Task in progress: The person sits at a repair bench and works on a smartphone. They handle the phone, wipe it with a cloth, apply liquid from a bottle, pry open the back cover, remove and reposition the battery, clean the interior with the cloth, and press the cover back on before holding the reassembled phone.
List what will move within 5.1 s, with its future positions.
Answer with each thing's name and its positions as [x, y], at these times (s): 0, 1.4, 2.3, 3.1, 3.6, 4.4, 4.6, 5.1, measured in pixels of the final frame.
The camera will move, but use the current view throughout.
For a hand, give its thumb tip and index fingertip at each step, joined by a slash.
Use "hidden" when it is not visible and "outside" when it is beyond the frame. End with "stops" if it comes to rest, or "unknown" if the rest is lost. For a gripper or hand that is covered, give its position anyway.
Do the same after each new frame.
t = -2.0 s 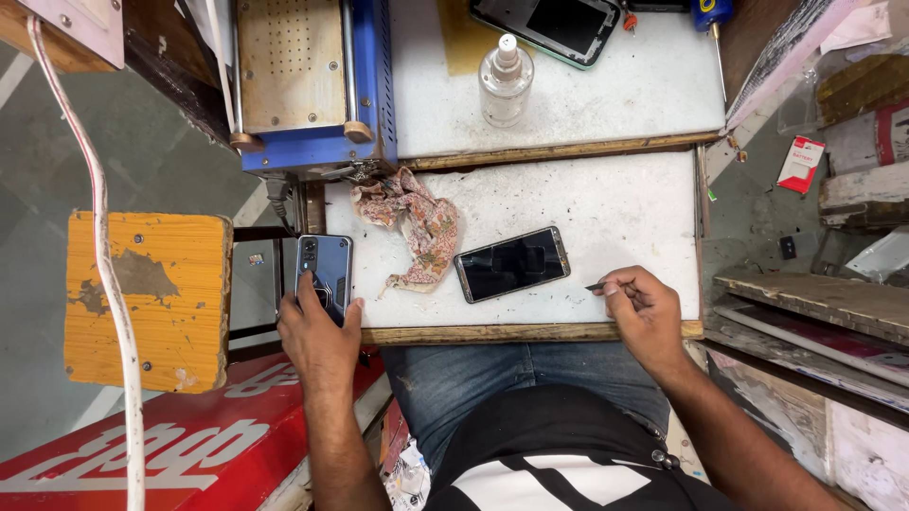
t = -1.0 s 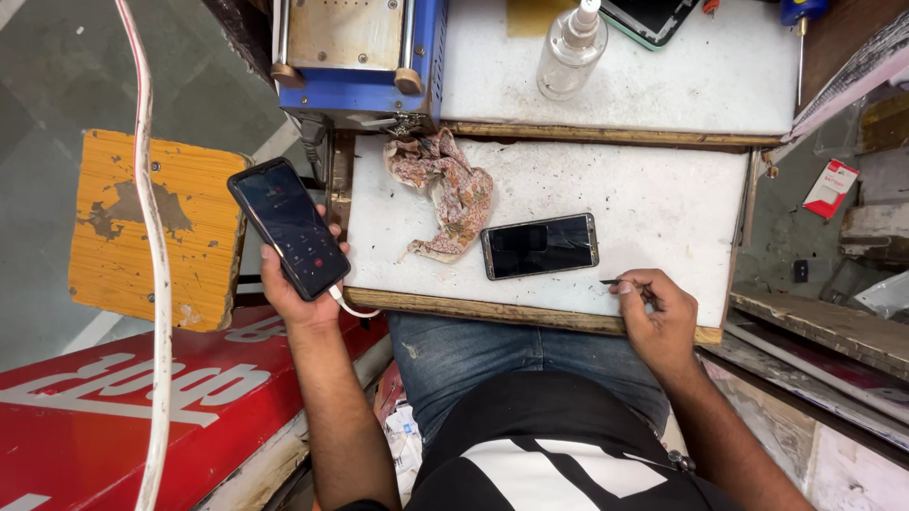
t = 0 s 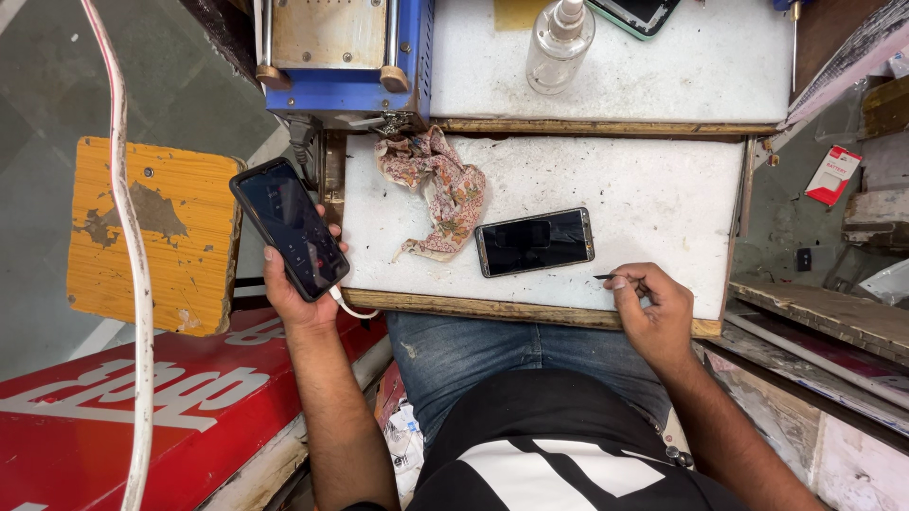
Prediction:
phone in blue ring case: [290, 229] [343, 223] stops
pink floral cloth: [439, 189] [439, 170] [414, 200] stops
small metal blade tool: [606, 277] [588, 268] hidden hidden hidden hidden hidden hidden
white charging cable: [349, 308] [312, 295] stops
left hand: [266, 247]/[293, 200] [441, 220]/[433, 200] [478, 251]/[481, 234] [491, 220]/[488, 200] [495, 202]/[491, 196] [503, 208]/[501, 200] [504, 209]/[502, 202] [529, 226]/[523, 216]
right hand: [619, 278]/[616, 275] [600, 272]/[596, 268] [567, 272]/[565, 207] [573, 270]/[579, 229] [559, 277]/[561, 239] stops

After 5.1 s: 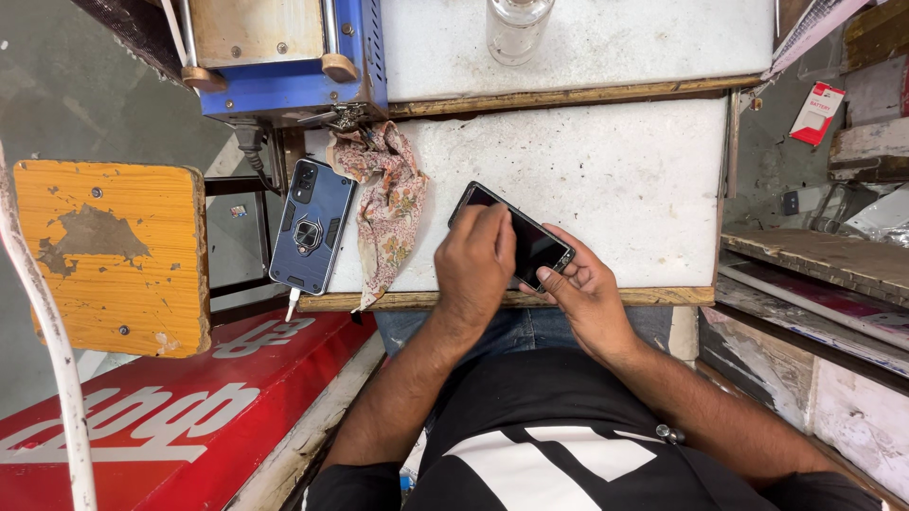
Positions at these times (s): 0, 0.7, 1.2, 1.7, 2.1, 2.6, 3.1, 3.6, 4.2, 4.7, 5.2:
black smartphone with metal frame: [511, 237] [516, 238] [515, 243] [489, 235] [541, 209] [547, 205] [544, 204] [504, 230] [556, 234] [528, 245] [520, 248]
silver-backed phone display panel: hidden hidden hidden hidden hidden hidden hidden [463, 256] [443, 236] [420, 216] [420, 216]
left hand: [504, 215]/[498, 205] [501, 229]/[499, 218] [472, 252]/[480, 246] [435, 254]/[441, 247] [511, 248]/[536, 209] [522, 223]/[551, 188] [472, 243]/[489, 202] [394, 228]/[398, 207] [378, 219]/[367, 189] [487, 253]/[490, 243] [520, 270]/[520, 259]
right hand: [542, 272]/[542, 229] [554, 270]/[557, 223] [499, 255]/[502, 201] [479, 250]/[467, 197] [601, 177]/[537, 150] [600, 170]/[529, 151] [594, 170]/[529, 151] [494, 236]/[483, 187] [600, 228]/[598, 206] [559, 231]/[558, 212] [506, 215]/[501, 201]

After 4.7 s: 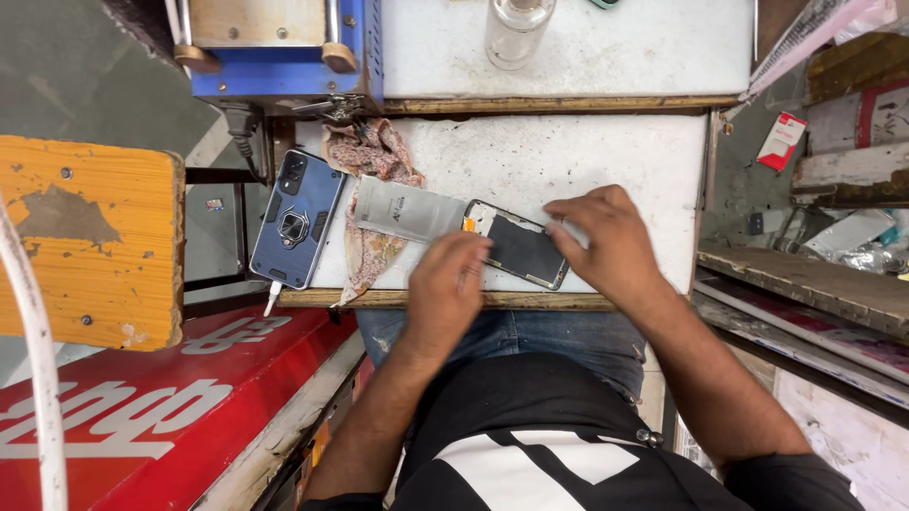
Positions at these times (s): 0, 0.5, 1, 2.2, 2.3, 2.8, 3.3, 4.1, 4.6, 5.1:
left hand: [479, 250]/[482, 240] [509, 269]/[510, 257] [512, 270]/[514, 257] [568, 241]/[556, 244] [556, 232]/[545, 238] [545, 266]/[542, 257] [525, 278]/[524, 268] stops
right hand: [549, 232]/[549, 213] [498, 214]/[493, 201] [503, 218]/[493, 203] [564, 293]/[583, 233] [563, 293]/[585, 234] [571, 269]/[583, 234] [510, 218]/[526, 210] [488, 208]/[500, 206] [492, 215]/[503, 210] [488, 211]/[497, 205]

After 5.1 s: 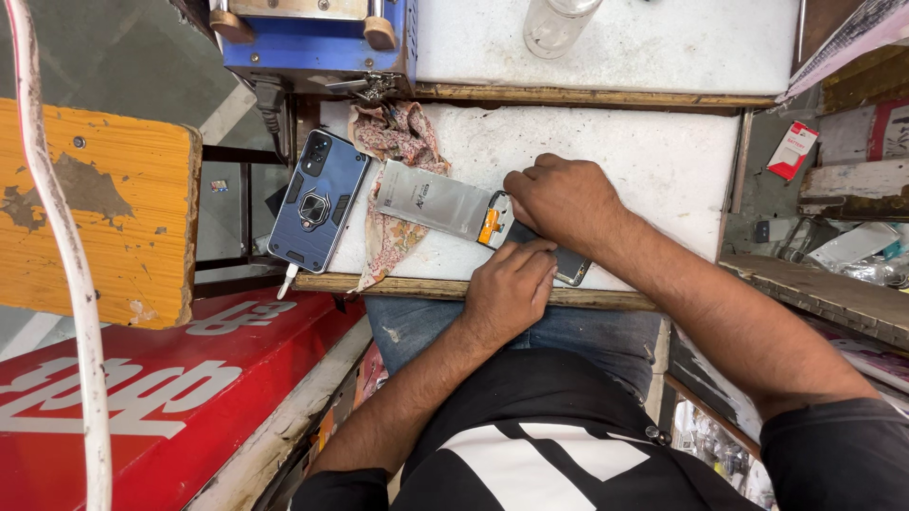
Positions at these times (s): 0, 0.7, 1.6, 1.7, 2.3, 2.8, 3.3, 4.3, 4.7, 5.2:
left hand: [551, 271]/[548, 262] [550, 270]/[548, 262] [551, 272]/[549, 263] [550, 272]/[548, 263] [550, 268]/[548, 261] [550, 269]/[548, 259] [552, 270]/[549, 263] [575, 232]/[566, 231] [510, 236]/[511, 225] [515, 251]/[519, 240]
right hand: [519, 201]/[529, 196] [524, 200]/[522, 189] [547, 216]/[518, 190] [551, 219]/[517, 191] [532, 210]/[542, 201] [557, 215]/[557, 204] [545, 218]/[552, 207] [581, 297]/[610, 230] [590, 292]/[609, 229] [592, 281]/[609, 231]

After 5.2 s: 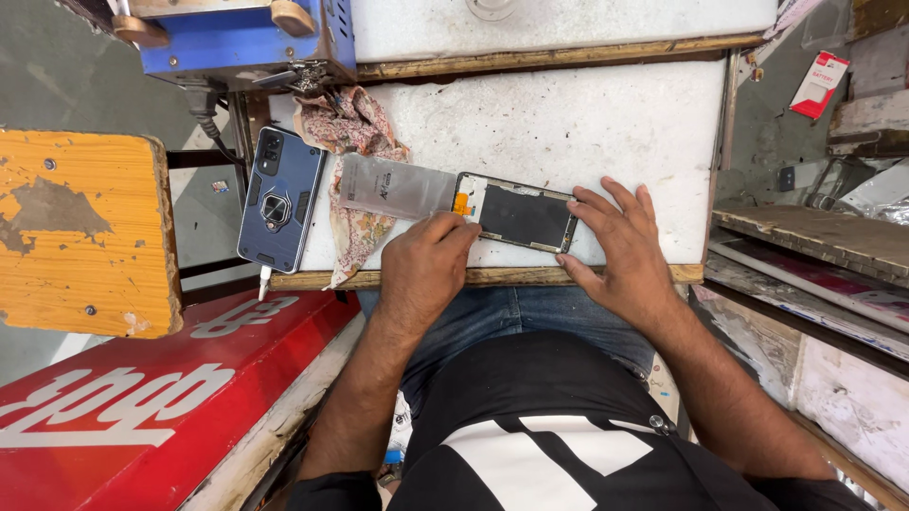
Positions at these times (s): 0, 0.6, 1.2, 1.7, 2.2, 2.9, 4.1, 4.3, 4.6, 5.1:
black smartphone with metal frame: [514, 214] [511, 229] [509, 295] [508, 253] [456, 203] [483, 197] [490, 196] stops
silver-backed phone display panel: [398, 189] [398, 189] [444, 185] [603, 171] [575, 158] hidden [634, 204] [634, 204] [634, 204] hidden
left hand: [471, 238]/[475, 226] [398, 230]/[400, 222] [446, 251]/[449, 241] [548, 177]/[544, 168] [396, 209]/[400, 205] [409, 193]/[403, 180] [515, 176]/[506, 175] [521, 175]/[509, 177] [480, 174]/[470, 174] [497, 180]/[488, 183]
right hand: [561, 261]/[571, 207] [561, 249]/[571, 180] [531, 311]/[510, 258] [518, 266]/[510, 235] [475, 267]/[456, 255] [534, 238]/[531, 161] [536, 241]/[544, 164] stops

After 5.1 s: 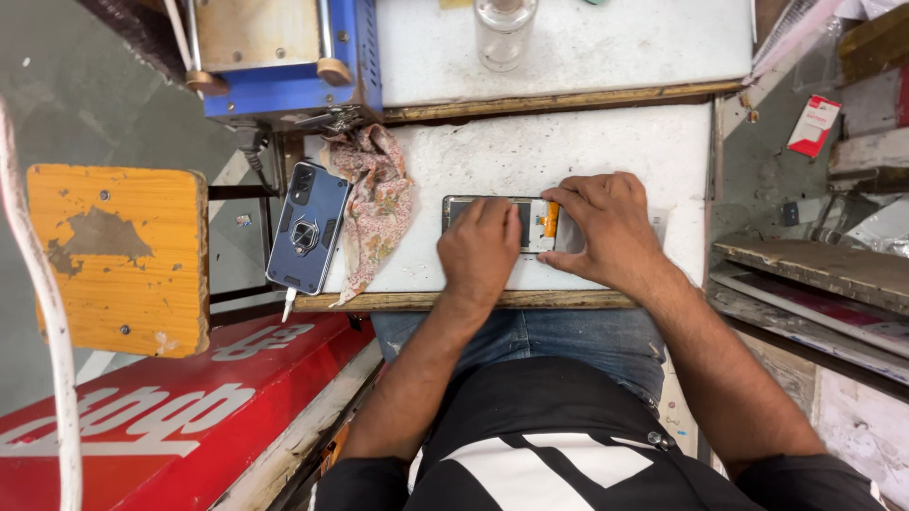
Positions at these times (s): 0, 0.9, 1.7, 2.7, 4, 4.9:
left hand: [506, 207]/[497, 209] [453, 196]/[445, 202] [474, 197]/[466, 204] [473, 192]/[464, 197] [512, 196]/[503, 197] [448, 190]/[439, 195]

